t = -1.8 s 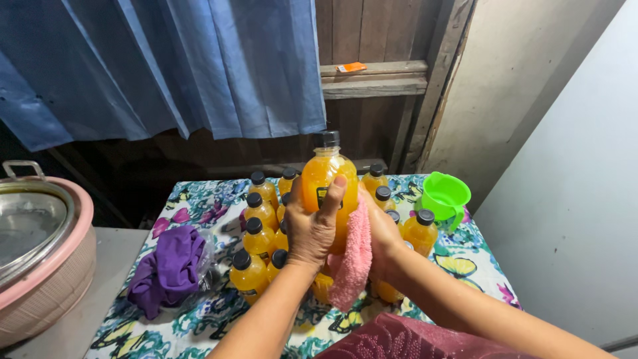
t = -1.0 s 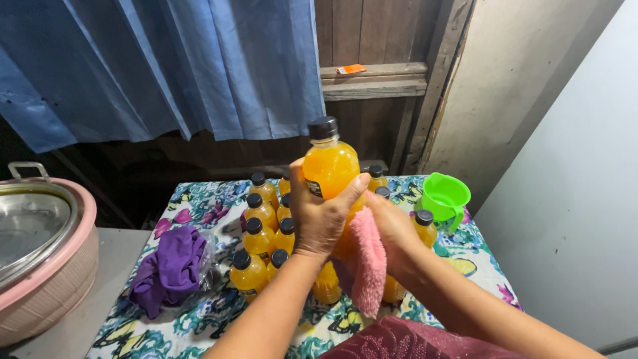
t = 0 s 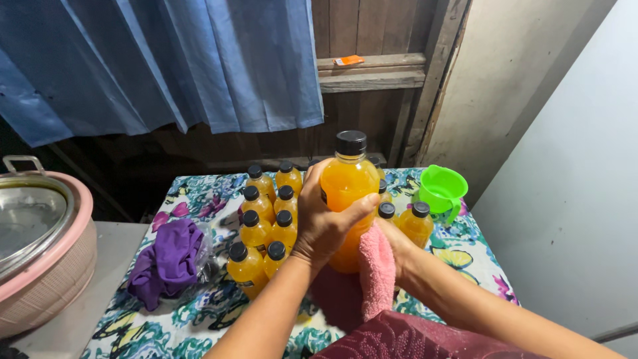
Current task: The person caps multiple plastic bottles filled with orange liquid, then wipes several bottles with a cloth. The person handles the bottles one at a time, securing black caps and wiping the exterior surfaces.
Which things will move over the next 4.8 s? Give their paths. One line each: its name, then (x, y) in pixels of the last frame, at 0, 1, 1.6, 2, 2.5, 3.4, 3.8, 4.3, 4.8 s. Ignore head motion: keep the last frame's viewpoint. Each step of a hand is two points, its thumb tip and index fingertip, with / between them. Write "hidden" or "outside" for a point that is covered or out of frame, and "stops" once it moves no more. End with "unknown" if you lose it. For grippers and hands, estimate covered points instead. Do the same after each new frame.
pink cloth: (373, 274) (396, 262) (380, 289) (379, 286) (405, 275) (410, 228) (456, 171) (380, 282) (403, 200)
black-capped orange juice bottle: (350, 204) (352, 244) (354, 274) (355, 274) (362, 272) (359, 287) stops
black-capped orange juice bottle: (392, 279) (392, 279) (392, 279) (390, 277) (388, 276) (393, 250) (385, 231) (375, 218) (386, 225)
left hand: (373, 198)/(349, 166) (386, 248)/(362, 209) (347, 261)/(345, 231) (350, 262)/(349, 232) (357, 260)/(354, 233) (415, 267)/(397, 208) (398, 234)/(379, 206) (383, 209)/(364, 191) (394, 222)/(382, 198)
right hand: (351, 207)/(331, 216) (358, 236)/(354, 206) (355, 259)/(354, 238) (360, 252)/(358, 236) (387, 250)/(390, 233) (394, 193)/(389, 173) (465, 117)/(456, 128) (396, 210)/(372, 228) (407, 154)/(371, 164)

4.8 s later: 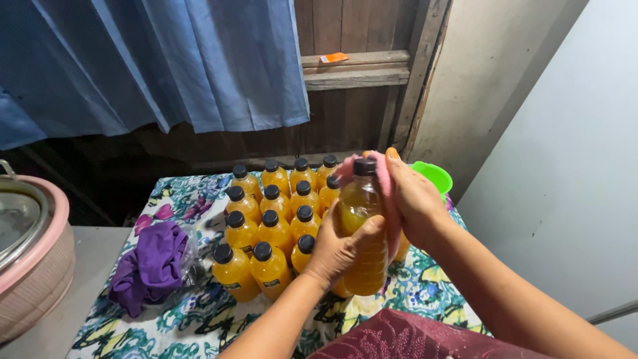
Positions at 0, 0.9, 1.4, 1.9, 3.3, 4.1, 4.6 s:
pink cloth: (387, 199) (359, 299) (385, 213) (390, 268) (407, 284) (421, 294) (424, 299)
black-capped orange juice bottle: (363, 227) (352, 216) (356, 216) (361, 215) (379, 269) (376, 273) (374, 267)
left hand: (378, 222)/(367, 197) (378, 216)/(342, 186) (371, 207)/(360, 183) (380, 213)/(333, 165) (370, 271)/(364, 236) (271, 257)/(234, 238) (318, 267)/(298, 236)
right hand: (390, 153)/(355, 164) (359, 230)/(343, 241) (397, 136)/(372, 142) (394, 177)/(363, 189) (378, 253)/(389, 235) (379, 259)/(392, 245) (375, 292)/(387, 278)

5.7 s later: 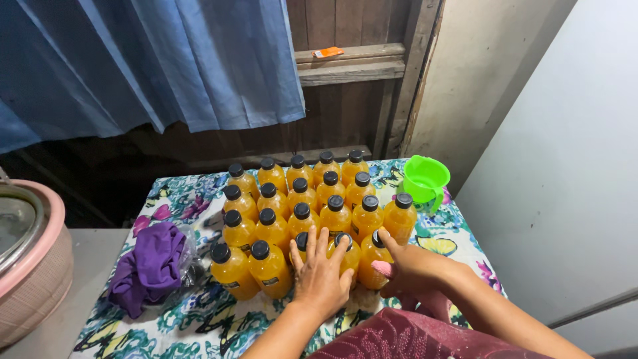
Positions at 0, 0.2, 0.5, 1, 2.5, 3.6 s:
pink cloth: (424, 297) (424, 297) (423, 292) (379, 283) (314, 283) (306, 287)
black-capped orange juice bottle: (302, 256) (302, 256) (302, 256) (290, 264) (232, 211) (179, 201)
left hand: (351, 274)/(344, 237) (352, 274)/(344, 236) (327, 279)/(323, 230) (310, 257)/(300, 235) (327, 216)/(289, 172) (306, 194)/(285, 146)
right hand: (389, 295)/(387, 227) (388, 296)/(388, 226) (385, 287)/(385, 229) (357, 269)/(356, 262) (316, 236)/(302, 240) (315, 215)/(290, 226)

